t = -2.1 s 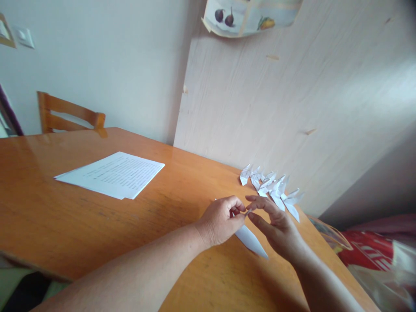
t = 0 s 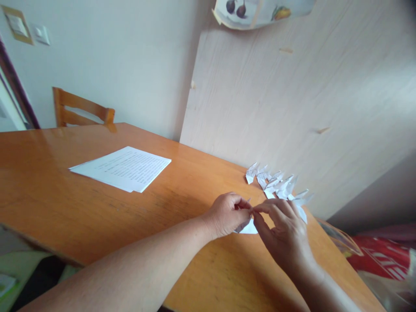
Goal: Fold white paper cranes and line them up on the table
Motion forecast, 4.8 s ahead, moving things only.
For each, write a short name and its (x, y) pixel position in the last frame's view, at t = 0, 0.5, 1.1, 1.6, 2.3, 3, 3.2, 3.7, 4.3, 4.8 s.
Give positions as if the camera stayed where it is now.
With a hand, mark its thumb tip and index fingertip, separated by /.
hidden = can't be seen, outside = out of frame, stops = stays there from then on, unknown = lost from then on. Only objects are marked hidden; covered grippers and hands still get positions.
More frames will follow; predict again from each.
white paper crane: (246, 226) (247, 227) (245, 229) (244, 230) (247, 232) (239, 231) (240, 231) (239, 228) stops
left hand: (254, 213)/(252, 212) (253, 212)/(252, 212) (253, 210)/(251, 215) (252, 210)/(252, 217) (255, 220)/(251, 212) (243, 216)/(246, 209) (244, 220)/(246, 211) (230, 223)/(239, 215) stops
right hand: (259, 214)/(256, 213) (259, 217)/(252, 213) (263, 212)/(258, 210) (261, 213)/(257, 213) (268, 210)/(264, 210) (267, 203)/(264, 204) (263, 208)/(259, 207) (252, 230)/(250, 222) (242, 223)/(243, 225) (247, 225)/(250, 222)

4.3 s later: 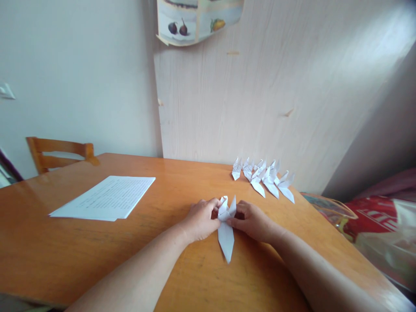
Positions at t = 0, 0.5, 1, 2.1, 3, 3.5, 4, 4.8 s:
left hand: (221, 222)/(226, 214) (219, 223)/(223, 213) (219, 217)/(216, 214) (221, 214)/(218, 217) (222, 216)/(215, 218) (221, 215)/(216, 218) (222, 218)/(222, 212) (216, 219)/(216, 219)
right hand: (229, 221)/(231, 223) (234, 222)/(236, 218) (236, 219)/(239, 218) (234, 217)/(237, 219) (233, 218)/(235, 219) (233, 218)/(237, 219) (242, 213)/(240, 209) (286, 185)/(286, 190)

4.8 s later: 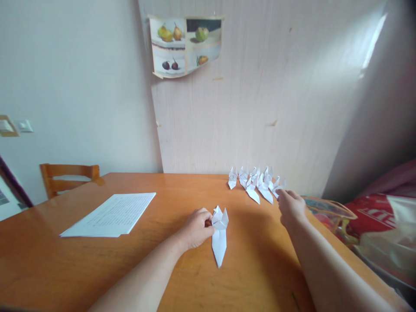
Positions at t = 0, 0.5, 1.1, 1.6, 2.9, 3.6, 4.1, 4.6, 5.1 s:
white paper crane: (219, 232) (222, 214) (234, 187) hidden (239, 188) stops
left hand: (213, 229)/(213, 229) (218, 211)/(220, 208) (231, 187)/(233, 184) unknown
right hand: (276, 191)/(277, 195) (282, 197)/(280, 201) (279, 197)/(276, 199) (278, 197)/(275, 198) stops

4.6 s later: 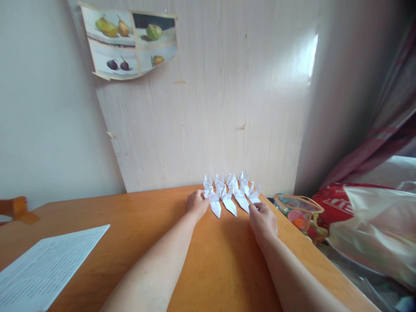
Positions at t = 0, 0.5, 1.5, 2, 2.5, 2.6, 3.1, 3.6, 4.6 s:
white paper sheet with printed text: (47, 264) (47, 264) (47, 264) (47, 264) (50, 268) (50, 268) (50, 267) (55, 263) (85, 248)
left hand: (207, 200)/(205, 194) (184, 208)/(183, 203) (108, 232)/(109, 230) (82, 242)/(83, 240) (81, 256)/(69, 251) (81, 256)/(70, 252) (79, 256)/(73, 255) (79, 257)/(72, 256) (77, 257)/(82, 259)
right hand: (252, 206)/(251, 208) (251, 206)/(250, 208) (207, 246)/(210, 251) (207, 249)/(214, 254) (208, 251)/(216, 256) stops

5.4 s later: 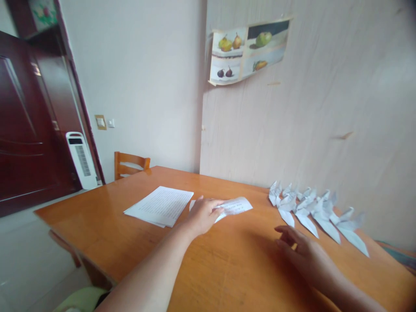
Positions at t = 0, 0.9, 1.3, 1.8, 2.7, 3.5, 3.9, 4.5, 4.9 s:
white paper sheet with printed text: (224, 207) (256, 224) (255, 229) (250, 229) (251, 231) (253, 233) stops
left hand: (223, 209)/(227, 204) (235, 223)/(235, 211) (232, 221)/(233, 208) (229, 221)/(225, 202) (241, 245)/(254, 241) (242, 251)/(253, 247) (239, 251)/(252, 245) (243, 255)/(251, 248) (244, 255)/(251, 248)
right hand: (279, 241)/(276, 234) (280, 233)/(276, 243) (284, 229)/(282, 221) (273, 249)/(263, 237) (275, 256)/(263, 246) (275, 264)/(265, 256) (274, 264)/(264, 256) (273, 268)/(262, 253) (272, 270)/(264, 254)

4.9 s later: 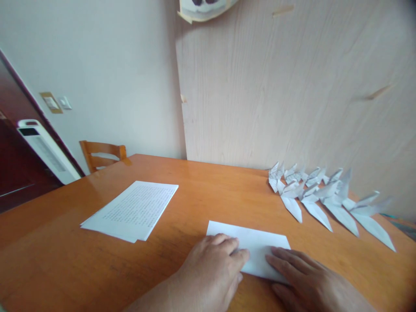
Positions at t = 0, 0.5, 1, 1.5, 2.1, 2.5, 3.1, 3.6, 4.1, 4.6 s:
left hand: (242, 276)/(251, 262) (241, 274)/(251, 263) (237, 270)/(252, 262) (236, 273)/(251, 260) (251, 266)/(250, 263) (246, 269)/(248, 255) (245, 267)/(249, 251) (245, 268)/(250, 248) stops
right hand: (278, 286)/(266, 262) (279, 285)/(265, 262) (284, 287)/(265, 261) (290, 300)/(269, 256) outside/(272, 261) outside/(275, 259) outside/(275, 260) outside/(272, 259) outside/(253, 273) outside/(295, 292)

